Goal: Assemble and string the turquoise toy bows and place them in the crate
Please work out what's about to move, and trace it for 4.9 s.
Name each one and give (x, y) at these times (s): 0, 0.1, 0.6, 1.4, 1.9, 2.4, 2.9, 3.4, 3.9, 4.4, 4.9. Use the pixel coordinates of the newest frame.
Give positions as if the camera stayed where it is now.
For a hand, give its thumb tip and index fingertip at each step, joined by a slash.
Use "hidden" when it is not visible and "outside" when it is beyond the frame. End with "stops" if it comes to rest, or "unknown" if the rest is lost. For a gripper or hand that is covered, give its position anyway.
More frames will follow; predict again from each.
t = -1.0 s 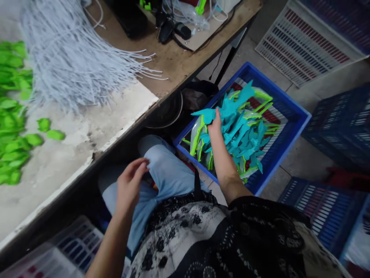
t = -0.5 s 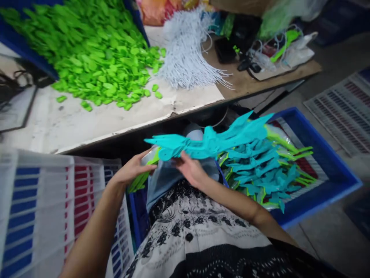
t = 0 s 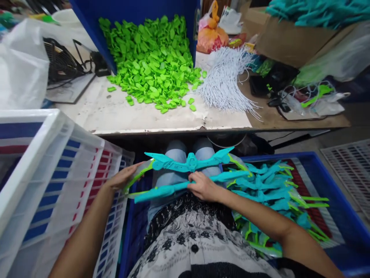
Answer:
turquoise toy bow with green tips: (191, 163) (187, 156) (187, 152) (190, 151) (192, 156) stops
small green plastic cap: (193, 108) (193, 108) (192, 106) (199, 126) (191, 158) (192, 159) (192, 157) hidden hidden hidden hidden
left hand: (142, 167)/(146, 163) (144, 164)/(145, 161) (164, 156)/(162, 153) (185, 157)/(188, 148) (190, 151)/(189, 153) (192, 157)/(189, 154) (194, 156)/(189, 155) (194, 157)/(188, 155) (193, 158)/(187, 155) (192, 158)/(189, 151) (192, 165)/(194, 154)
right hand: (190, 190)/(188, 187) (188, 190)/(187, 187) (191, 112)/(188, 110) (198, 130)/(197, 125) (193, 163)/(190, 159) (192, 162)/(189, 156) (190, 162)/(193, 146) (190, 162)/(192, 148) (189, 163)/(192, 152) (192, 161)/(193, 151) (183, 106)/(181, 101)

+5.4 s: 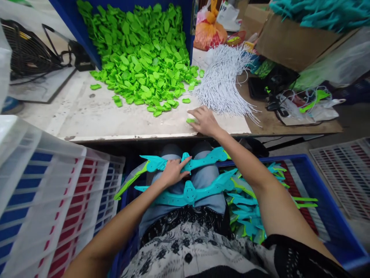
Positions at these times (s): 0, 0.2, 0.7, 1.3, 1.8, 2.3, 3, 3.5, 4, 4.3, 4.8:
small green plastic cap: (190, 120) (190, 122) (188, 165) stops
small green plastic cap: (186, 100) (186, 100) (186, 100) (186, 100) (186, 100) (186, 110) (195, 122) (199, 190) (205, 144) (198, 133) (190, 119)
left hand: (189, 172)/(190, 156) (187, 169)/(184, 151) (188, 156)/(189, 157) (189, 160)/(188, 159) (186, 163)/(185, 159) (190, 207)/(188, 181) (193, 186)/(190, 192) (194, 187)/(191, 193) (195, 189)/(191, 195) (193, 188)/(190, 194) (191, 186)/(189, 193)
right hand: (189, 123)/(188, 115) (193, 124)/(187, 126) (188, 168)/(186, 164) (186, 167)/(185, 151) (187, 128)/(186, 128) (189, 113)/(186, 108) (196, 127)/(193, 124) (201, 199)/(195, 191) (201, 146)/(201, 142) (179, 109)/(186, 107) (183, 106)/(183, 106)

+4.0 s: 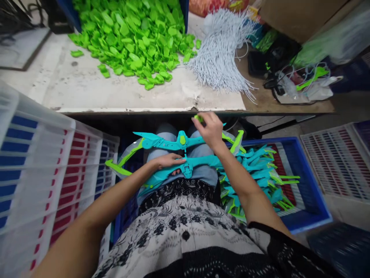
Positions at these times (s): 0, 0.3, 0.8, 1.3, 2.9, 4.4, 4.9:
small green plastic cap: (198, 118) (192, 108) (184, 95) (187, 100) (183, 167) hidden hidden
small green plastic cap: hidden hidden (178, 79) (179, 86) (179, 86) (187, 94) (183, 169)
left hand: (187, 161)/(184, 168) (185, 160)/(183, 167) (183, 159)/(182, 166) (185, 159)/(182, 166) (200, 175)/(205, 164) (181, 168)/(182, 153) (182, 163)/(184, 162)
right hand: (193, 119)/(194, 117) (172, 82)/(180, 81) (176, 79)/(177, 80) (187, 100)/(184, 98) (186, 171)/(186, 161) (187, 93)/(184, 93) (185, 175)/(182, 170)

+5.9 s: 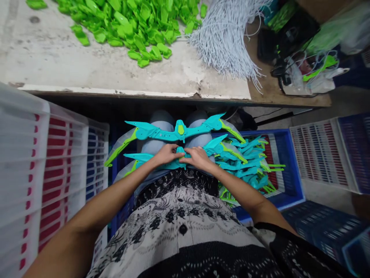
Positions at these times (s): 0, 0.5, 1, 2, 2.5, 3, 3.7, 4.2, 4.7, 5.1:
turquoise toy bow with green tips: (182, 157) (182, 153) (179, 153) (175, 154) (175, 154) (175, 154) (175, 154) (171, 156) (179, 156) (173, 159)
small green plastic cap: (183, 155) (183, 153) (181, 151) (174, 152) (174, 152) (174, 152) (174, 152) (171, 154) (177, 154) hidden
white elastic string: hidden hidden hidden (236, 118) (230, 121) (180, 173) (184, 171) stops
white elastic string: hidden hidden hidden (249, 112) (246, 113) (251, 115) (255, 112) (260, 112) (263, 112) (260, 107)
left hand: (185, 154)/(181, 154) (185, 149)/(181, 141) (179, 137)/(173, 123) (232, 166)/(231, 166) (241, 169)/(238, 170) (150, 177)/(146, 178) unknown
right hand: (179, 160)/(184, 153) (242, 94)/(239, 96) (259, 81)/(259, 90) (248, 167)/(245, 166) (246, 165)/(242, 164) (245, 166)/(241, 166) (240, 162)/(237, 163) (252, 154)/(249, 154) (245, 144)/(242, 145) (240, 144)/(238, 144)

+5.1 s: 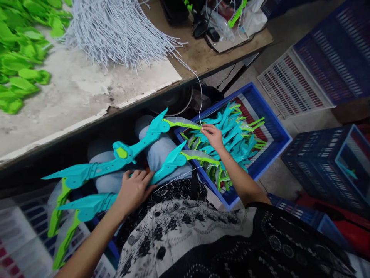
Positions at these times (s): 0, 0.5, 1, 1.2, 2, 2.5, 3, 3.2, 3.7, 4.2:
turquoise toy bow with green tips: (123, 155) (122, 156) (119, 154) (117, 153) (129, 147) (134, 143) (137, 138) (136, 138) (137, 139) (137, 141)
small green plastic cap: (121, 153) (120, 153) (117, 153) (119, 151) (127, 145) hidden hidden hidden hidden hidden
white elastic string: (199, 82) (201, 82) (201, 81) (186, 128) (156, 151) (128, 165) (101, 167) (102, 164) (100, 167) (99, 178)
left hand: (155, 183)/(155, 173) (192, 136)/(194, 134) (190, 132)/(188, 136) (134, 138)/(133, 143) (116, 193)/(121, 197) (90, 203)/(101, 196) outside outside outside outside
right hand: (201, 130)/(201, 130) (200, 131)/(199, 129) (197, 131)/(199, 124) (198, 128)/(205, 113) (134, 148)/(127, 143) (122, 156)/(95, 151) (124, 150)/(106, 150) (124, 150)/(106, 149) (127, 150)/(109, 150) (130, 153)/(114, 151)

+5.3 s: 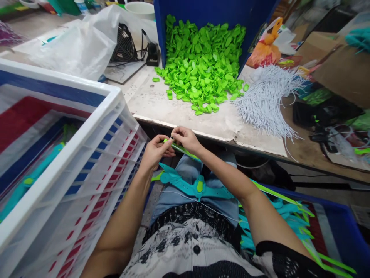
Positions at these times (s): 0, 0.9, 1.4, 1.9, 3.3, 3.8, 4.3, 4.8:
turquoise toy bow with green tips: (199, 188) (199, 188) (199, 188) (199, 188) (199, 188) (204, 187) (212, 200) (214, 202)
white elastic string: (201, 203) (201, 203) (201, 203) (201, 203) (187, 204) (185, 208) (178, 227) (178, 221)
white elastic string: (231, 176) (234, 165) (236, 165) (237, 166) (216, 187) (211, 190) stops
left hand: (173, 141)/(169, 140) (170, 126)/(167, 126) (170, 128)/(168, 129) (177, 131)/(175, 129) (163, 196)/(160, 193) (168, 187)/(167, 187) (140, 184)/(141, 184) (137, 171)/(141, 170)
right hand: (169, 136)/(172, 137) (175, 132)/(174, 134) (172, 130)/(167, 124) (176, 128)/(174, 130) (158, 162)/(154, 161) (157, 177)/(153, 171) (166, 184)/(161, 178) (165, 185)/(160, 176)

